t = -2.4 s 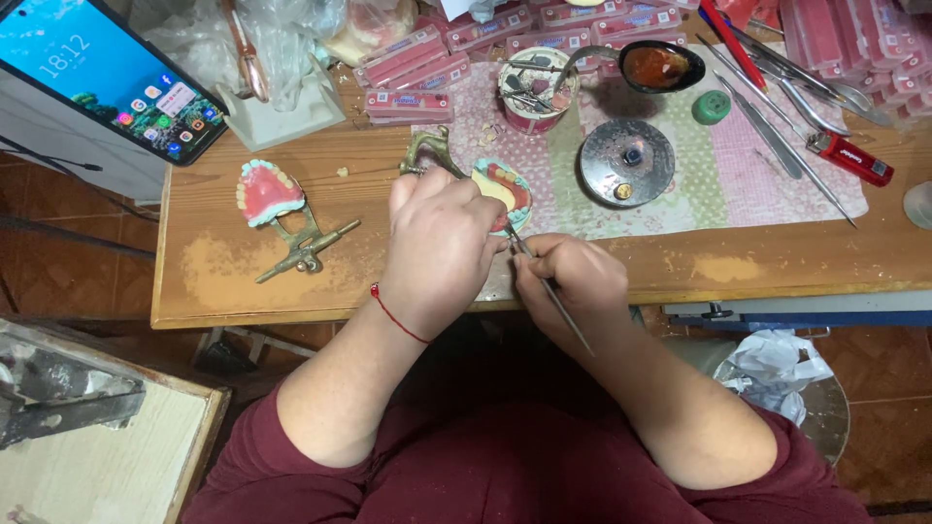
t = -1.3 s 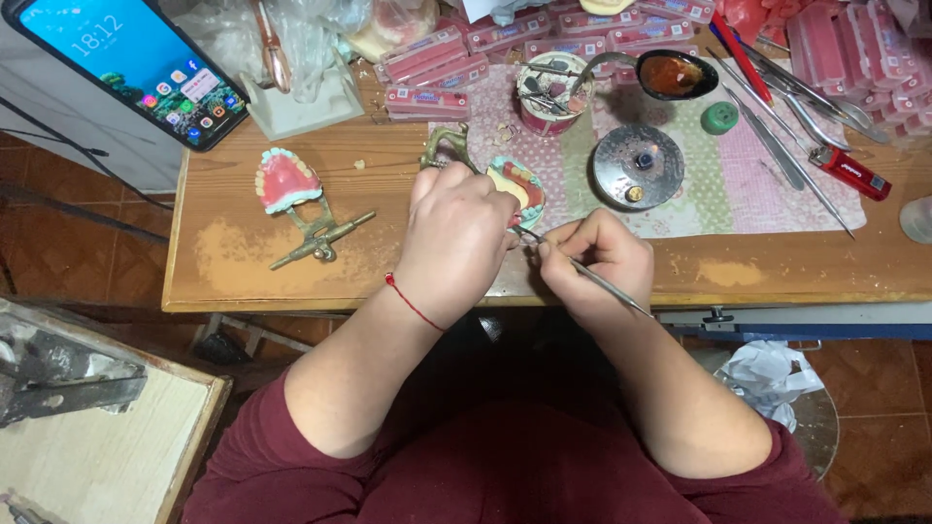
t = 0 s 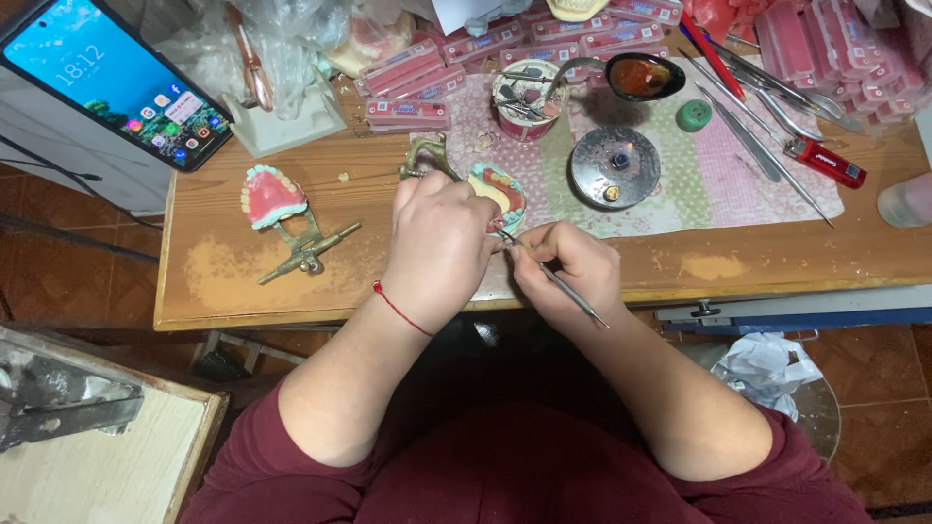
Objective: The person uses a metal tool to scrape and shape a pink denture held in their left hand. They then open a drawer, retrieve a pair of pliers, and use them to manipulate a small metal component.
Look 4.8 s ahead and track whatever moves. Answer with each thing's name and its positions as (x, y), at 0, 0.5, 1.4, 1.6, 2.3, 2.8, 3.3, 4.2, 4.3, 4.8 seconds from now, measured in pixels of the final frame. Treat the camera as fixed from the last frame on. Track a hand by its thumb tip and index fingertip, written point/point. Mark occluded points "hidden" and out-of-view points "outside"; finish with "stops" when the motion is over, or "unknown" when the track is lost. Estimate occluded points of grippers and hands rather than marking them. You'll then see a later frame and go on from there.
metal wax carving tool: (553, 279) (532, 286) (540, 286) (542, 283) (593, 283) (664, 268) (661, 267) (519, 240) (517, 240) (731, 144)
left hand: (499, 245)/(495, 218) (496, 242)/(496, 218) (498, 240)/(493, 226) (499, 226)/(488, 227) (494, 187)/(494, 184) (632, 61)/(619, 64) (632, 49)/(626, 25) (486, 260)/(487, 229) stops
right hand: (513, 249)/(540, 259) (503, 255)/(523, 258) (506, 254)/(527, 256) (509, 255)/(530, 256) (562, 258)/(584, 260) (636, 241)/(658, 244) (627, 239)/(651, 241) (511, 247)/(501, 234) (511, 249)/(502, 235) (711, 122)/(719, 134)

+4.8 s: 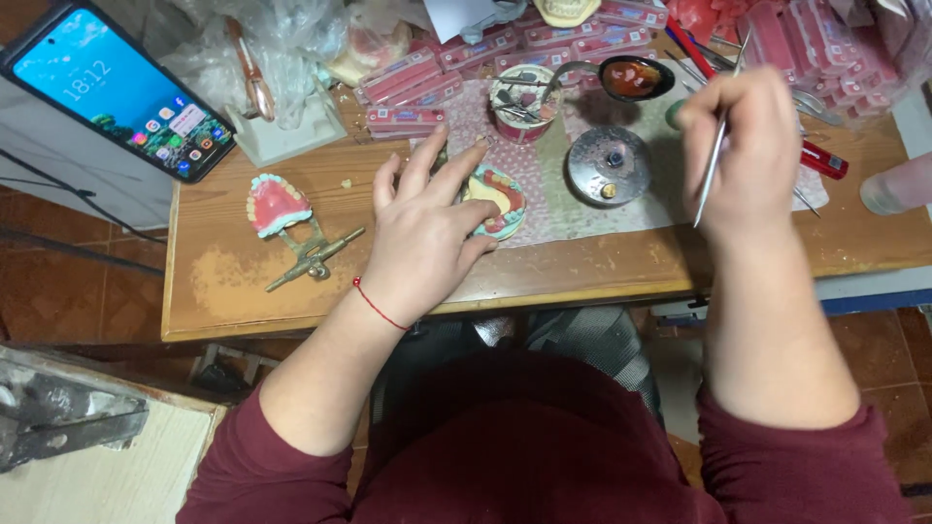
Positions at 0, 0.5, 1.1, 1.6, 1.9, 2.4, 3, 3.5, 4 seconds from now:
metal wax carving tool: (719, 134) (696, 98) (697, 149) (698, 185) (700, 187) (687, 176) stops
wooden drawer with scissors and hand tools: hidden hidden hidden hidden hidden hidden (705, 338) (705, 373) (705, 373)
wooden drawer with wires and small instruments: hidden hidden hidden hidden hidden hidden hidden (384, 355) (380, 384)
left hand: (491, 254)/(493, 221) (486, 253)/(491, 220) (488, 257)/(487, 221) (489, 263)/(483, 214) (434, 314)/(423, 286) (332, 357)/(309, 367) (415, 353)/(408, 326) (423, 439)/(412, 406) outside/(378, 482)
right hand: (700, 115)/(708, 125) (665, 67)/(664, 63) (743, 179)/(720, 155) (696, 187)/(692, 177) (701, 190)/(703, 178) (734, 212)/(745, 209) (720, 408)/(703, 390) (771, 354)/(784, 350) (727, 366)/(736, 357)

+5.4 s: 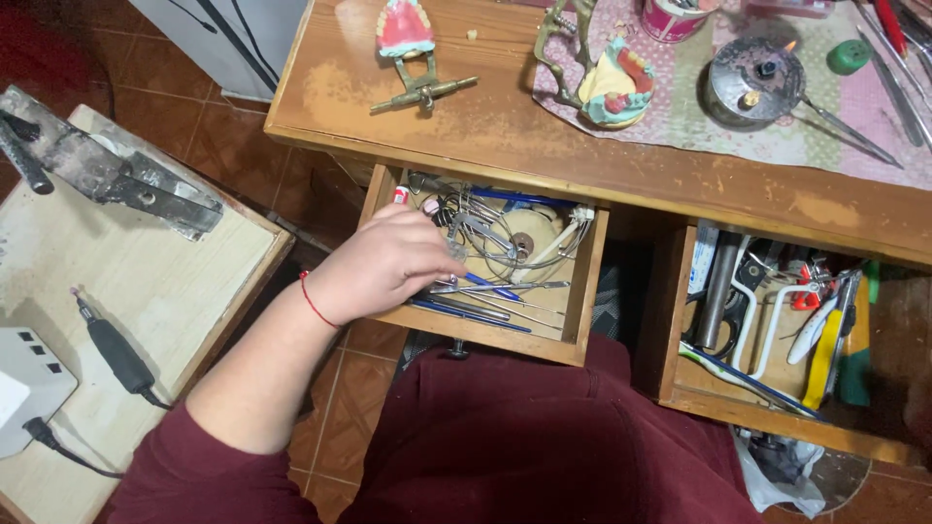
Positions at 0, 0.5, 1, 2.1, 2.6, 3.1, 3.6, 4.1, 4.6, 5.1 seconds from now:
red and black wire cutters: hidden (882, 327) (868, 302) (720, 187) (600, 227) (571, 265) (563, 268) (558, 270) (558, 269) (555, 290)
coil of thin wire: (502, 240) (502, 240) (502, 240) (560, 227) (509, 247) (502, 261) (499, 266) (499, 267) (499, 267) (506, 278)
left hand: (448, 282)/(458, 271) (455, 314)/(471, 307) (393, 211)/(405, 202) (503, 195)/(512, 174) (435, 225)/(448, 243) (457, 250)/(470, 209) (502, 281)/(524, 233) (499, 280)/(522, 239) (497, 280)/(524, 239) (503, 288)/(523, 267)

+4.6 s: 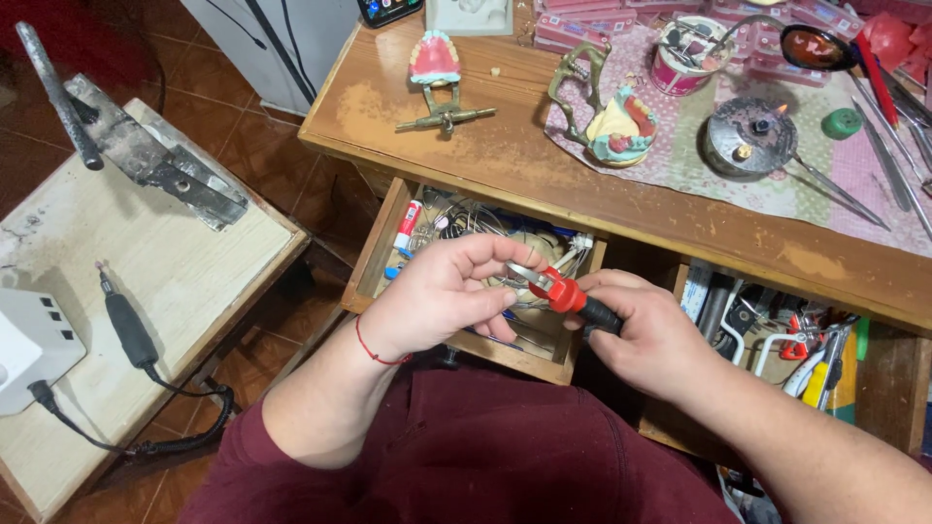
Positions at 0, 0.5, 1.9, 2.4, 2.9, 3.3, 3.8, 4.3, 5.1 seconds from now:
wooden drawer with scissors and hand tools: (775, 361) (775, 361) (775, 361) (809, 350) hidden hidden hidden hidden hidden
wooden drawer with wires and small instruments: (476, 279) (476, 279) (476, 279) (476, 279) (497, 210) hidden hidden hidden hidden
red and black wire cutters: (565, 294) (561, 312) (815, 368) (840, 337) hidden hidden hidden hidden hidden
steel pliers: outside outside outside outside outside outside outside (821, 202) (672, 164)
coil of thin wire: (510, 284) (516, 294) (510, 258) (522, 248) hidden hidden hidden hidden hidden
left hand: (506, 294)/(535, 259) (512, 301)/(532, 285) (495, 310)/(486, 304) unknown
right hand: (597, 334)/(574, 320) (595, 335)/(567, 275) (780, 405)/(851, 373) (785, 423)/(889, 363) (838, 278)/(923, 261) outside outside (757, 242)/(732, 245) (606, 204)/(615, 196)

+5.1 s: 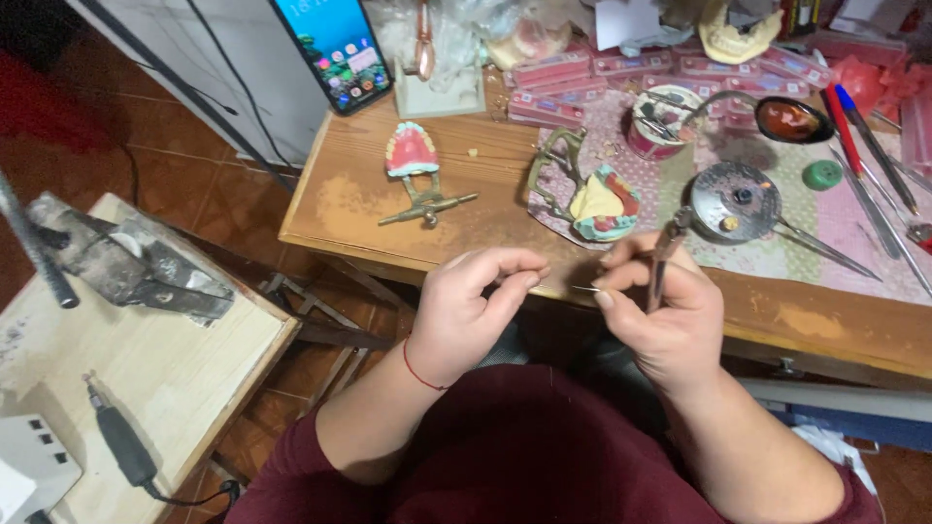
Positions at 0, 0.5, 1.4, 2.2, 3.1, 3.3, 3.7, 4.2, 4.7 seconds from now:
steel pliers: (663, 262) (634, 280) (583, 314) (586, 339) (592, 345) (590, 350) (589, 355) (579, 341) (625, 297)
short piece of wire: (577, 287) (572, 301) (553, 301) (564, 326) (576, 333) (572, 337) (570, 344) (558, 327) (575, 337)
left hand: (541, 282)/(541, 262) (560, 307)/(547, 295) (546, 310)/(536, 303) (555, 328)/(557, 316) (571, 342)/(566, 329) (568, 345)/(562, 333) (565, 347)/(559, 337) (550, 337)/(546, 327) (575, 349)/(572, 338)
right hand: (600, 299)/(609, 291) (580, 308)/(584, 283) (580, 325)/(557, 310) (572, 350)/(573, 365) (573, 335)/(567, 340) (574, 350)/(570, 359) (569, 354)/(572, 370) (558, 355)/(543, 345) (574, 349)/(577, 348)

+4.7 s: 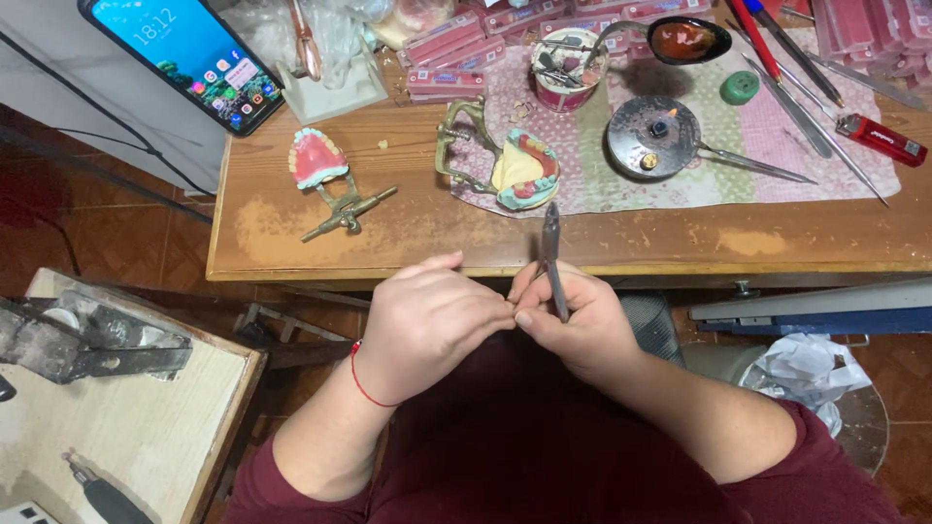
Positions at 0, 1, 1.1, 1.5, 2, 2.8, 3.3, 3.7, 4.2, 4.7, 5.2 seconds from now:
steel pliers: (553, 259) (530, 296) (530, 296) (526, 296) (526, 295) (526, 293) (530, 316) (532, 299) (527, 299) (532, 285) (564, 244)
short piece of wire: (514, 310) (501, 278) (501, 277) (499, 274) (498, 274) (498, 272) (503, 293) (502, 274) (497, 276) (497, 273) (517, 296)
left hand: (509, 323)/(503, 313) (485, 281)/(484, 279) (486, 281)/(482, 278) (484, 281)/(480, 274) (484, 280)/(479, 274) (486, 280)/(498, 259) (491, 298)/(495, 282) (489, 282)/(495, 268) (489, 285)/(484, 278) (481, 274)/(478, 266) (493, 298)/(505, 291)
right hand: (520, 321)/(524, 319) (549, 347)/(501, 316) (548, 344)/(501, 314) (545, 335)/(505, 313) (544, 334)/(510, 313) (546, 324)/(521, 320) (537, 343)/(530, 354) (544, 332)/(527, 336) (539, 324)/(525, 327) (533, 320)/(506, 296) (531, 308)/(537, 298)

